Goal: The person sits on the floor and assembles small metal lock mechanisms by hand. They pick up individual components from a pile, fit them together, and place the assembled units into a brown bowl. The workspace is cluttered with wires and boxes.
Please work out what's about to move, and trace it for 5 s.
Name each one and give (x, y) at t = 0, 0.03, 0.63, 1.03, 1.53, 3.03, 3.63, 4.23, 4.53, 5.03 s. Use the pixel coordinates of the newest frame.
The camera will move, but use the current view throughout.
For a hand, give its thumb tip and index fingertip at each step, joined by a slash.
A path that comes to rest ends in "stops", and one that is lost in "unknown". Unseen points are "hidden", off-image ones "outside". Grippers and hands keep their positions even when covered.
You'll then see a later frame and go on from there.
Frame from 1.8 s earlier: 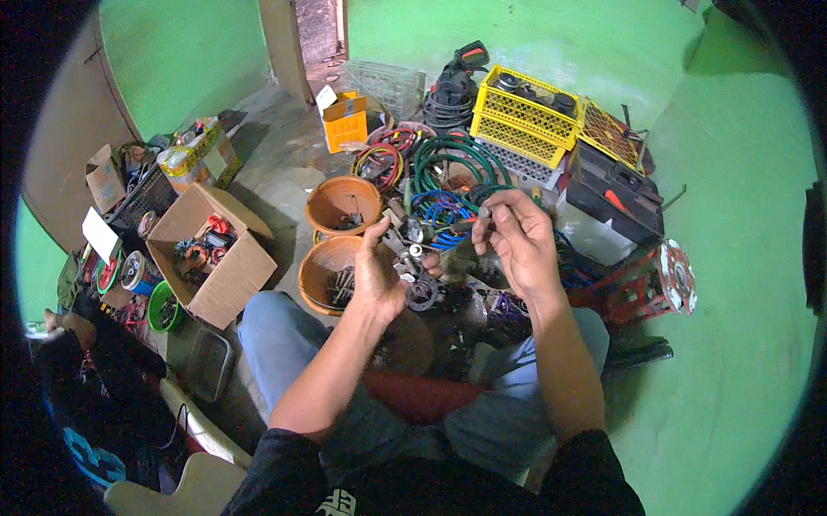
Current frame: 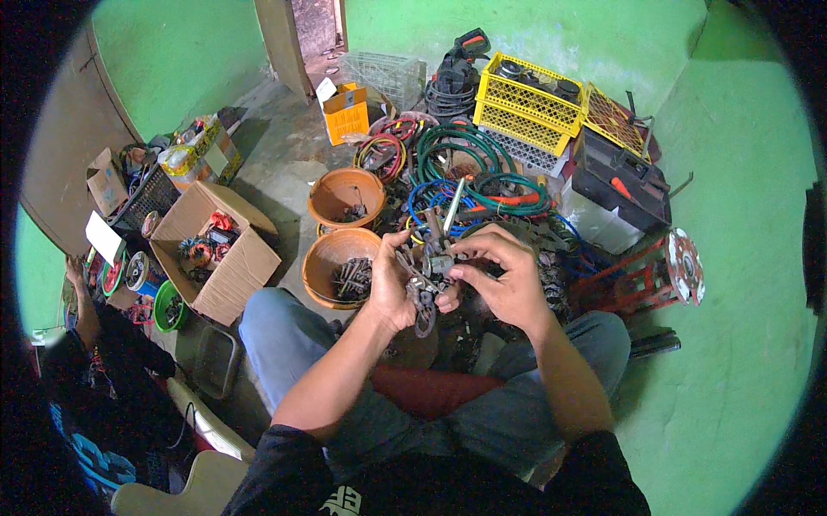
metal mechanism with silver rod: (432, 264) (432, 264) (430, 257) (428, 257) (397, 247) (308, 256) (344, 236) (357, 238) (349, 238) (348, 239)
small round metal bushing: (457, 257) (459, 255) (509, 229) (515, 235) (483, 222) (334, 257) (362, 243) (371, 231) (383, 224) (391, 218)
left hand: (401, 230)/(454, 245) (400, 229)/(453, 243) (397, 229)/(451, 239) (393, 228)/(449, 239) (362, 219)/(413, 223) (273, 241)/(306, 228) (317, 217)/(346, 215) (336, 219)/(360, 217) (327, 218)/(351, 218) (321, 219)/(352, 219)
right hand: (461, 267)/(460, 250) (461, 265)/(461, 248) (524, 215)/(510, 223) (534, 219)/(517, 219) (500, 217)/(488, 213) (334, 258)/(337, 245) (363, 247)/(371, 240) (374, 237)/(379, 227) (389, 219)/(386, 225) (402, 209)/(391, 212)

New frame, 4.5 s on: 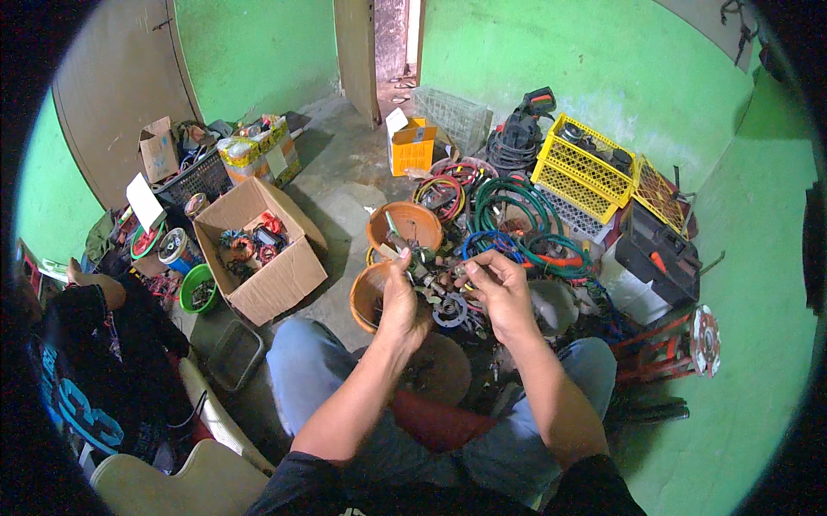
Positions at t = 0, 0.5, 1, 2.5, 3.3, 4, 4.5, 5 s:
metal mechanism with silver rod: (424, 275) (423, 275) (422, 270) (506, 286) (458, 265) (475, 250) (464, 266) (454, 275)
small round metal bushing: (461, 268) (470, 265) (503, 260) (565, 273) hidden hidden hidden hidden
left hand: (408, 251)/(428, 256) (402, 251)/(430, 257) (400, 249)/(428, 252) (481, 244)/(525, 280) (422, 238)/(454, 234) (413, 226)/(448, 216) (418, 224)/(445, 229) (423, 232)/(440, 238)
right hand: (467, 265)/(463, 270) (481, 259)/(470, 259) (519, 264)/(511, 250) (567, 270)/(565, 267) (465, 301)/(475, 251) (490, 265)/(488, 247) (500, 264)/(480, 262) (484, 270)/(486, 269)

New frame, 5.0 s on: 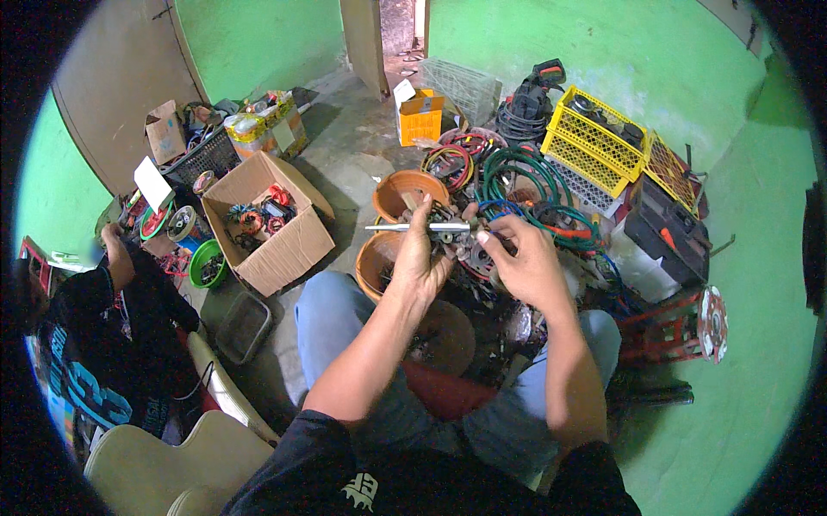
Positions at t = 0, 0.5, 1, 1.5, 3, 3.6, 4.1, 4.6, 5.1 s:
metal mechanism with silver rod: (457, 237) (447, 236) (444, 232) (427, 233) (451, 262) (474, 260) (456, 253) (436, 240) (434, 240)
left hand: (426, 194)/(444, 201) (416, 199)/(438, 206) (411, 198)/(432, 198) (399, 205)/(414, 204) (434, 224)/(441, 228) (455, 217)/(468, 225) (446, 222)/(462, 222) (423, 210)/(437, 209) (402, 206)/(420, 202)
right hand: (486, 232)/(490, 232) (467, 262)/(465, 242) (464, 258)/(470, 242) (489, 238)/(509, 230) (562, 266)/(571, 258) (538, 254)/(542, 246) (481, 272)/(469, 257) (459, 257)/(449, 245) (462, 229)/(465, 220)

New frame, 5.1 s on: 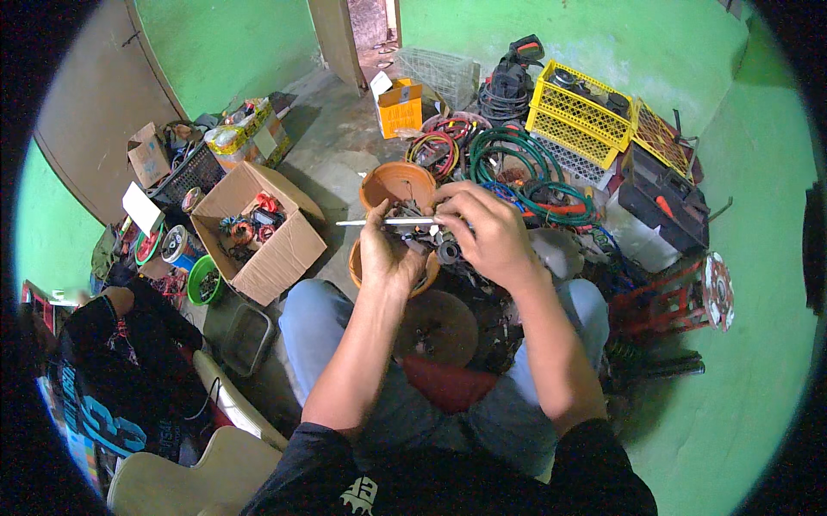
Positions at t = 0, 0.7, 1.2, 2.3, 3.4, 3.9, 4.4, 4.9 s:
metal mechanism with silver rod: (419, 232) (416, 244) (411, 288) (441, 259) (433, 258) (447, 265) (451, 263) (449, 253)
left hand: (383, 200)/(402, 194) (377, 209)/(397, 207) (386, 252)/(400, 252) (398, 222)/(427, 229) (382, 220)/(410, 221) (414, 223)/(443, 225) (419, 228)/(449, 218) (398, 222)/(421, 225)
right hand: (445, 219)/(447, 209) (482, 219)/(481, 203) (470, 323)/(473, 313) (463, 254)/(461, 247) (549, 212)/(548, 208) (566, 240)/(570, 231) (508, 244)/(506, 231) (467, 287)/(475, 238)

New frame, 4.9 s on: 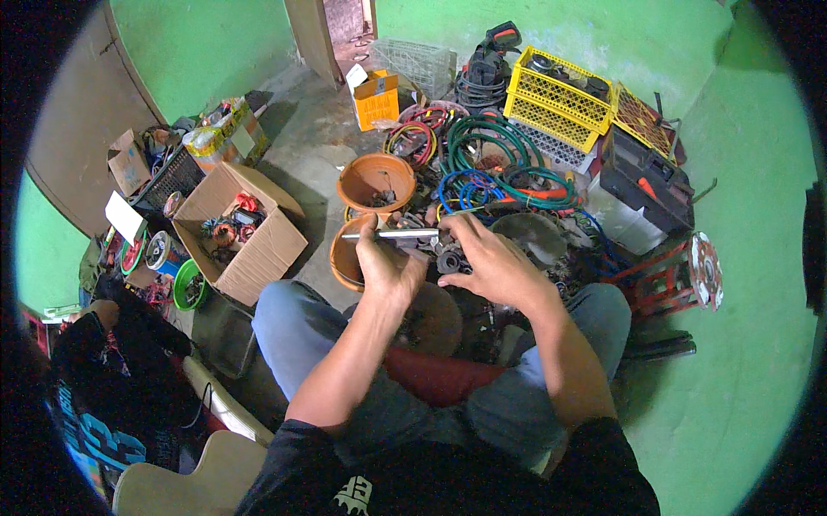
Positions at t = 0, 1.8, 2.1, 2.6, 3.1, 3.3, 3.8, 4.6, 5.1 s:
small dark metal piece: hidden hidden (451, 238) (504, 203) (530, 210) (543, 206) hidden hidden hidden
left hand: (374, 213)/(397, 216) (376, 207)/(391, 214) (371, 209)/(388, 213) (363, 217)/(387, 217) (362, 219)/(377, 217) (361, 219)/(376, 218) (361, 221)/(374, 220) (393, 210)/(410, 210) (389, 206)/(407, 205)
right hand: (446, 275)/(452, 226) (465, 250)/(460, 237) (459, 245)/(460, 233) (495, 212)/(505, 188) (532, 215)/(535, 198) (545, 214)/(548, 199) (527, 226)/(526, 221) (474, 246)/(475, 231) (469, 244)/(469, 236)

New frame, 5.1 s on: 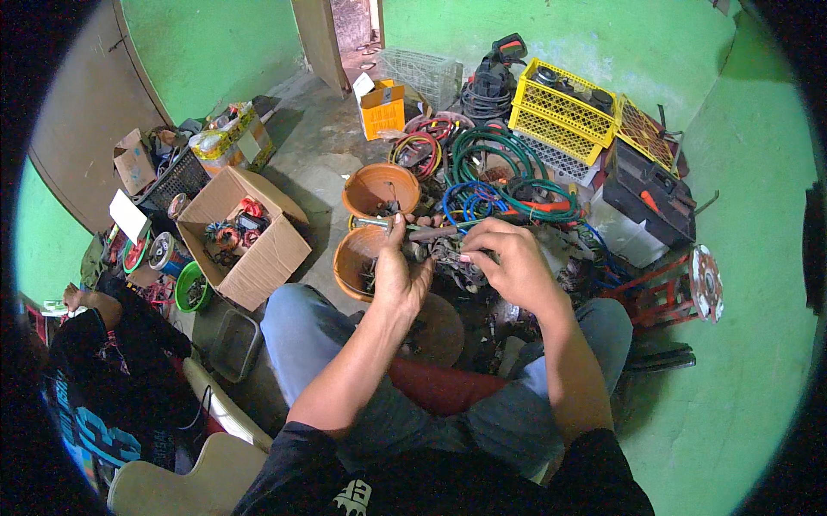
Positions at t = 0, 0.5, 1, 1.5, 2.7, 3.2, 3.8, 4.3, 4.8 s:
left hand: (393, 216)/(411, 216) (394, 212)/(408, 215) (389, 214)/(404, 216) (395, 217)/(411, 220) (379, 210)/(394, 222) (399, 220)/(409, 226) (404, 220)/(422, 221) (405, 212)/(418, 222) (376, 203)/(388, 220)
right hand: (471, 256)/(472, 248) (469, 240)/(472, 238) (471, 230)/(467, 233) (472, 228)/(464, 231) (487, 227)/(478, 229) (544, 235)/(543, 230) (487, 261)/(487, 235) (473, 255)/(473, 244) (449, 257)/(457, 249)

